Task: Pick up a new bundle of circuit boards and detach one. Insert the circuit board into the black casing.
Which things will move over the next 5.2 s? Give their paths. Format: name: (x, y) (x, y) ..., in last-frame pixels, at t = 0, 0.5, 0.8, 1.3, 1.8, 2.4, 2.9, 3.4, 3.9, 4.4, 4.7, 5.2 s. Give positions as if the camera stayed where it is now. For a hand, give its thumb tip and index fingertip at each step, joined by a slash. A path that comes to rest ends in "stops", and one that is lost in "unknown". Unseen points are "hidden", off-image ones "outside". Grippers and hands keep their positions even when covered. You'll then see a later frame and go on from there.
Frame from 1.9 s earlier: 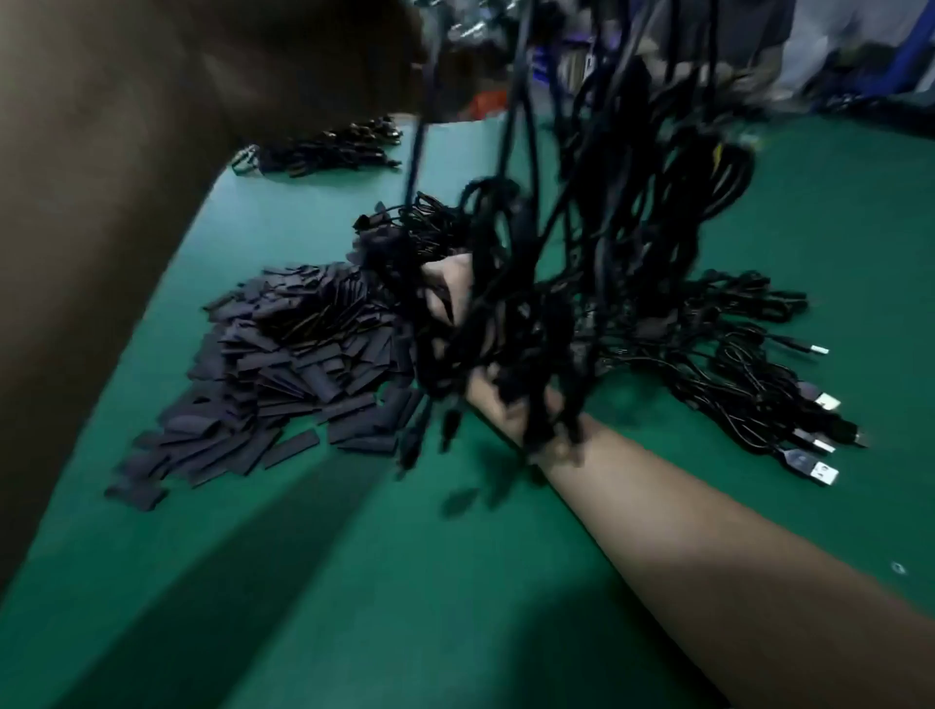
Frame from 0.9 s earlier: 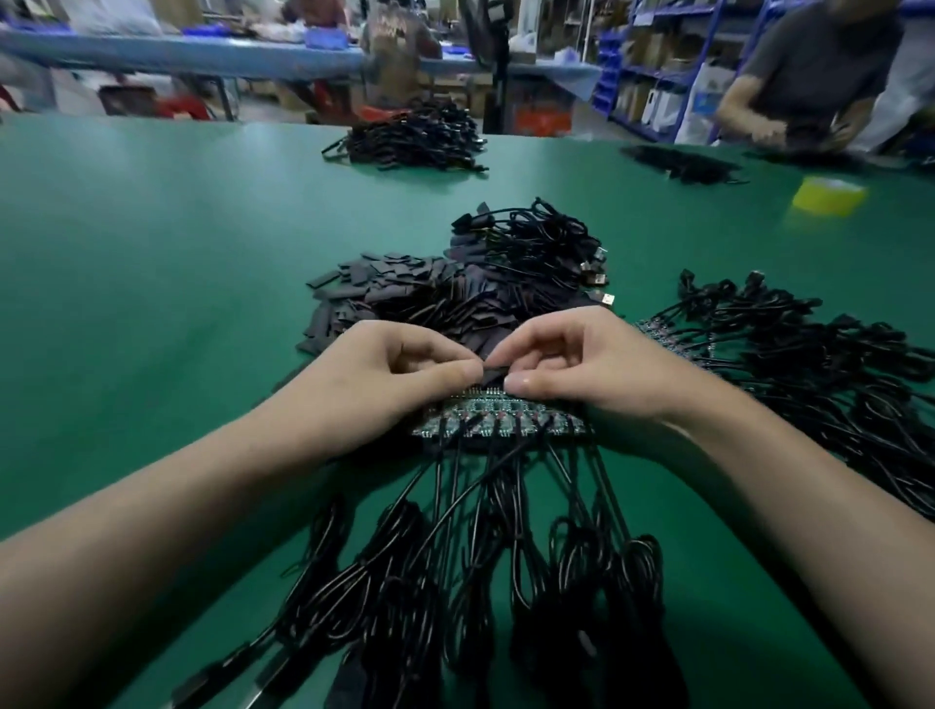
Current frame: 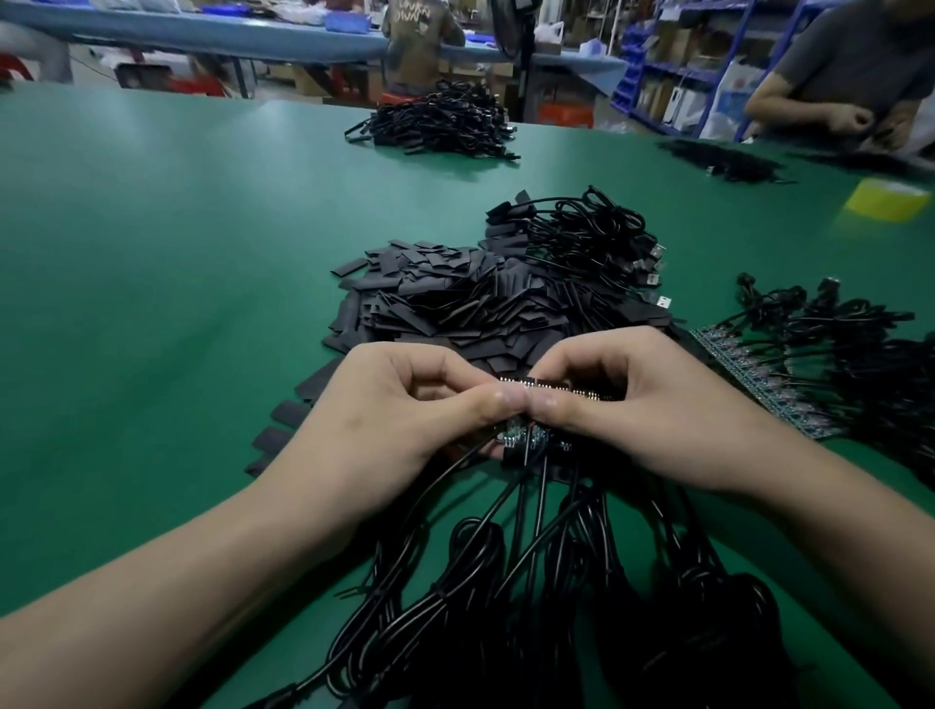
circuit board strip with bundle of black cables: (544, 421) (570, 422) (584, 452) (559, 463) stops
small circuit board with black USB cable: hidden (519, 426) (483, 374) (576, 259) (605, 282) (539, 334) (537, 327) (538, 350) (538, 372) (538, 381) (534, 364) (525, 364)
flat black casing sleeve: hidden hidden hidden hidden hidden (494, 362) (507, 363) (495, 348) (497, 374) (509, 388) (496, 370) (492, 367)
left hand: (523, 399)/(515, 409) (534, 394)/(539, 405) (493, 334)/(496, 344) (469, 303)/(484, 332) (470, 387)/(476, 371) (479, 366)/(483, 364) (507, 375)/(501, 340) (487, 355)/(486, 332) (493, 386)/(492, 353) (508, 400)/(504, 367) (500, 379)/(498, 350) (501, 374)/(499, 349)
right hand: (518, 399)/(520, 415) (537, 404)/(535, 410) (536, 435)/(540, 447) (553, 296)/(523, 325) (627, 277)/(622, 327) (525, 366)/(545, 393) (547, 332)/(534, 379) (559, 336)/(555, 405) (542, 351)/(565, 419) (539, 369)/(538, 438) (539, 370)/(524, 362) (544, 372)/(540, 372)

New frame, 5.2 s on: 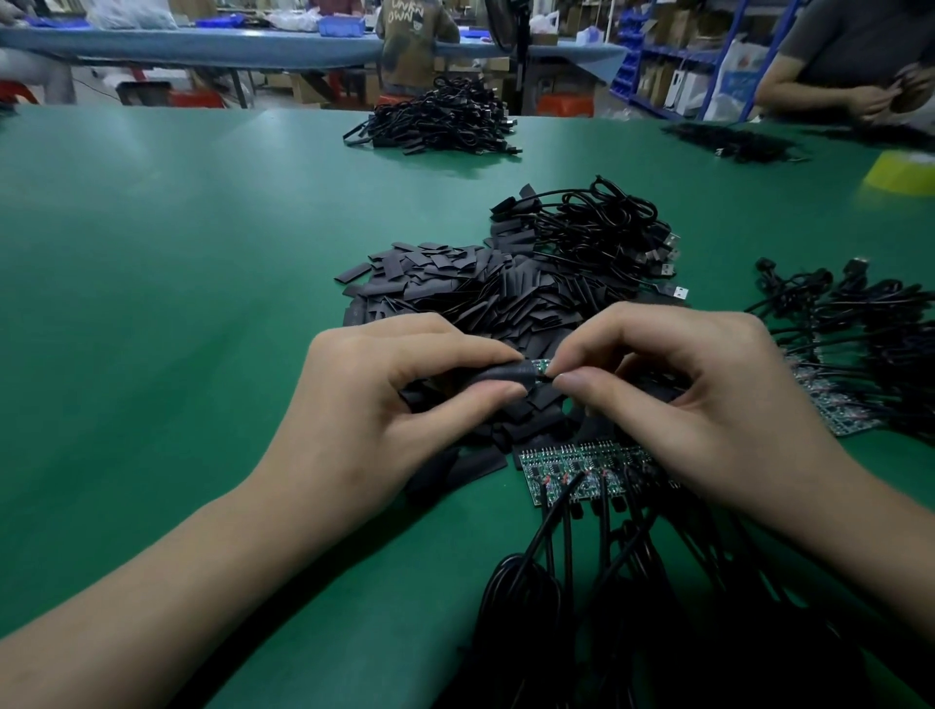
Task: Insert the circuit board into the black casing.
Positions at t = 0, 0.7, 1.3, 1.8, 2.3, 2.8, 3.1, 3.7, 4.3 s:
small circuit board with black USB cable: (541, 370) (533, 373) (537, 373) (546, 361) (547, 368) (541, 348) (527, 362) (526, 360) (494, 333)
flat black casing sleeve: (505, 374) (501, 382) (506, 381) (514, 368) (520, 375) (506, 336) (503, 337) (515, 347) (479, 317)
left hand: (515, 381)/(511, 355) (515, 392)/(505, 363) (525, 388)/(515, 359) (525, 375)/(518, 348) (533, 390)/(530, 349) (499, 343)/(486, 292) (535, 388)/(503, 285) (547, 386)/(515, 286) (514, 360)/(476, 256)
right hand: (561, 378)/(557, 378) (551, 376)/(548, 379) (555, 376)/(554, 379) (564, 362)/(562, 357) (555, 379)/(559, 373) (559, 365)/(559, 365) (554, 379)/(545, 371) (558, 376)/(544, 370) (553, 385)/(554, 392)

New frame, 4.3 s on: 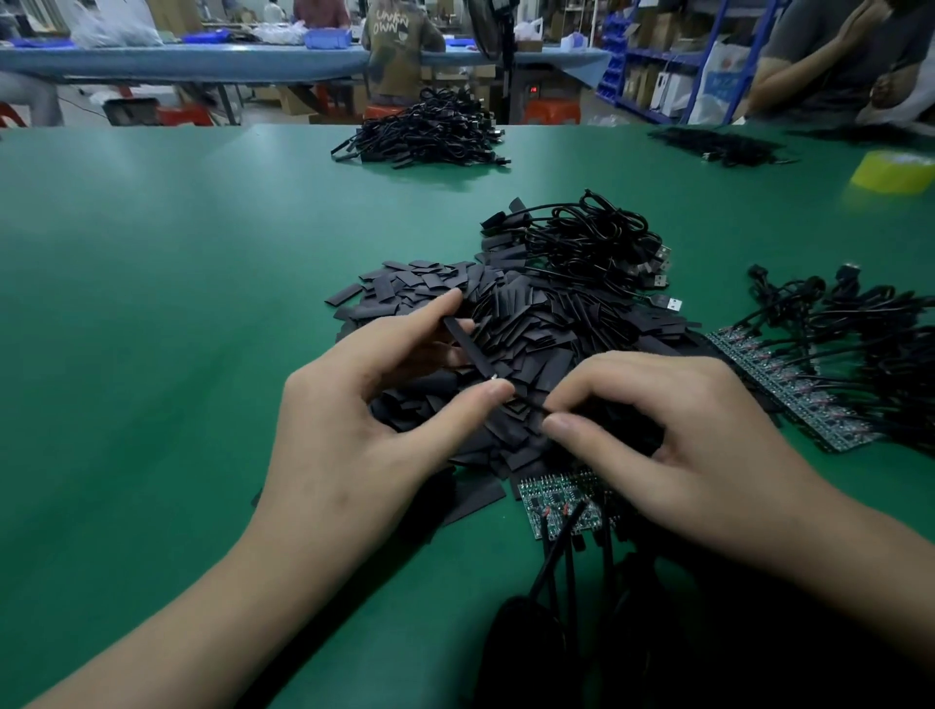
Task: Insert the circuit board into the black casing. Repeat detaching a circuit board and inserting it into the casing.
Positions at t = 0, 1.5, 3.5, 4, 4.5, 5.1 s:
circuit board strip with bundle of black cables: (570, 504) (609, 475) (619, 497) stops
small circuit board with black USB cable: (485, 365) (490, 204) stops
flat black casing sleeve: (469, 348) (488, 200) stops
small circuit board with black USB cable: hidden (553, 467) (819, 281) (669, 328) (601, 349) (567, 407)
left hand: (506, 393)/(464, 285) (583, 501)/(566, 450) (547, 434)/(505, 539) (586, 657)/(573, 570) (429, 389)/(441, 362) (544, 456)/(549, 419)
right hand: (548, 414)/(549, 421) (573, 466)/(571, 462) (694, 374)/(670, 351) unknown

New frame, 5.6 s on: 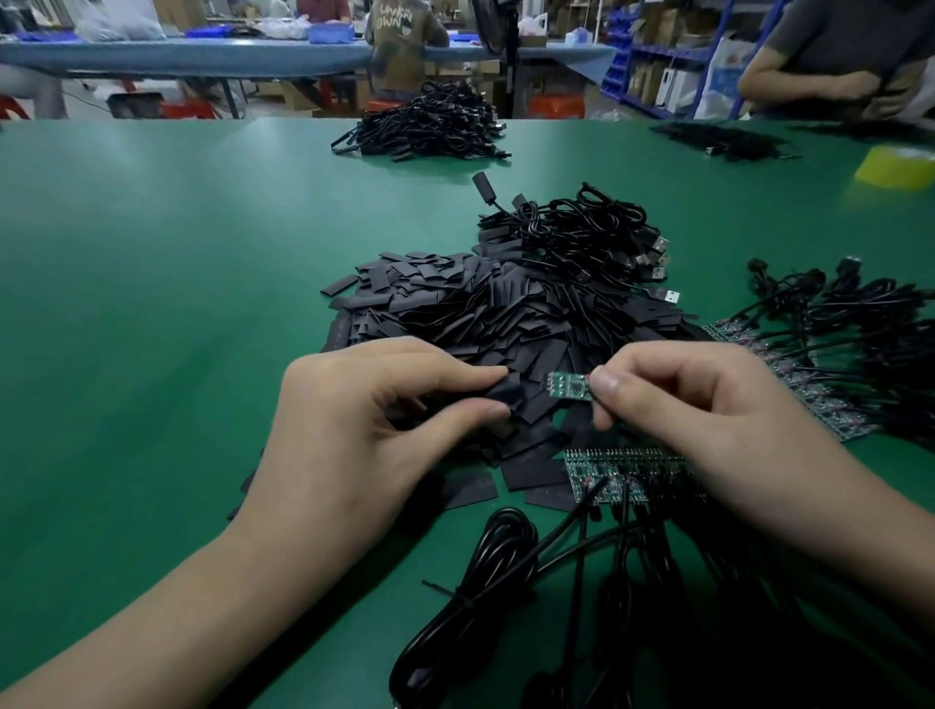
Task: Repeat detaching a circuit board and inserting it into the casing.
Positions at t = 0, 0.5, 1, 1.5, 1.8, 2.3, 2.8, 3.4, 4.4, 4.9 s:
small circuit board with black USB cable: (571, 386) (559, 410) (560, 415) (559, 423) (559, 429) (567, 418) (564, 419) stops
flat black casing sleeve: (501, 390) (515, 413) (520, 422) (524, 428) (530, 435) (535, 424) (530, 414) stops
left hand: (506, 409)/(504, 373) (516, 425)/(521, 390) (520, 438)/(525, 405) (519, 439)/(525, 401) (530, 450)/(535, 412) (537, 436)/(545, 402) (541, 430)/(541, 399) (542, 426)/(546, 387) (543, 431)/(547, 394) (539, 431)/(542, 397)
right hand: (586, 374)/(589, 434) (566, 390)/(584, 455) (582, 393)/(575, 449) (558, 398)/(569, 463) (550, 419)/(547, 464) (576, 419)/(547, 463) (576, 405)/(552, 459) (562, 402)/(554, 426) (578, 425)/(586, 446) (574, 423)/(560, 440)

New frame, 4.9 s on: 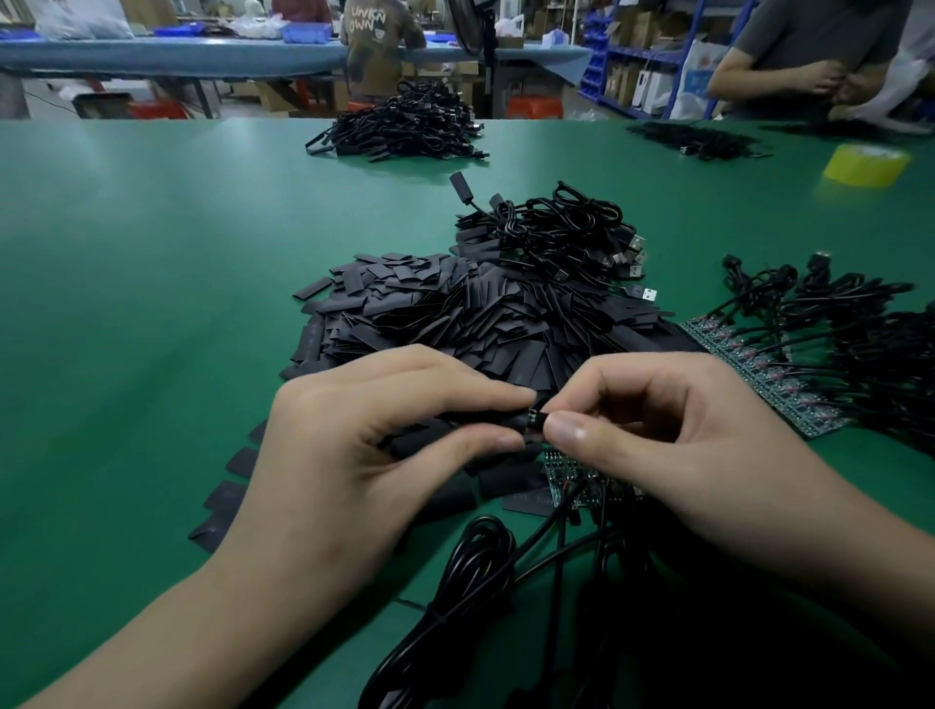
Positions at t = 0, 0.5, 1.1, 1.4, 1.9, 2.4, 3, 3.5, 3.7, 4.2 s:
circuit board strip with bundle of black cables: (587, 484) (587, 484) (587, 484) (587, 484) (587, 484) (587, 484) (601, 487) (621, 417) stops
small circuit board with black USB cable: (535, 420) (528, 393) (509, 387) (482, 366) (535, 158) (468, 182) hidden hidden hidden hidden
flat black casing sleeve: (500, 420) (502, 383) (495, 367) (466, 345) (524, 154) (461, 178) hidden hidden hidden hidden
left hand: (515, 436)/(517, 400) (508, 402)/(495, 351) (527, 418)/(494, 306) (506, 396)/(463, 283) (494, 387)/(490, 348) (576, 495)/(514, 518) (547, 488)/(560, 496) (564, 536)/(627, 519) (601, 600)/(698, 522) (557, 442)/(555, 410)
right hand: (550, 428)/(536, 445) (552, 408)/(557, 407) (561, 420)/(538, 418) (554, 435)/(548, 424) (656, 207)/(625, 227) (525, 164)/(532, 149) (584, 469)/(583, 438) (594, 414)/(600, 390) (593, 404)/(604, 385) (577, 412)/(580, 383)

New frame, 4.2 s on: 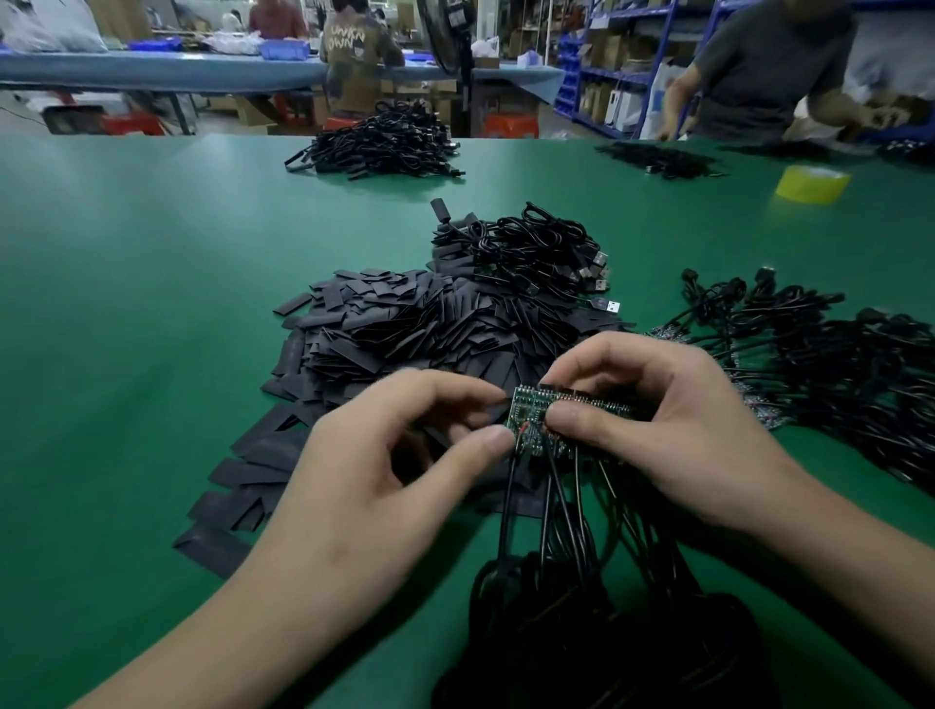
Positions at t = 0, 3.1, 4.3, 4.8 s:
circuit board strip with bundle of black cables: (570, 421) (587, 505) stops
small circuit board with black USB cable: (522, 420) (586, 265) (515, 406) (517, 434)
flat black casing sleeve: hidden hidden (462, 404) (471, 437)
left hand: (518, 443)/(517, 415) (434, 447)/(423, 428) (457, 420)/(462, 386) (473, 452)/(476, 422)
right hand: (541, 417)/(542, 391) (591, 250)/(566, 301) (536, 390)/(557, 476) (526, 407)/(557, 487)

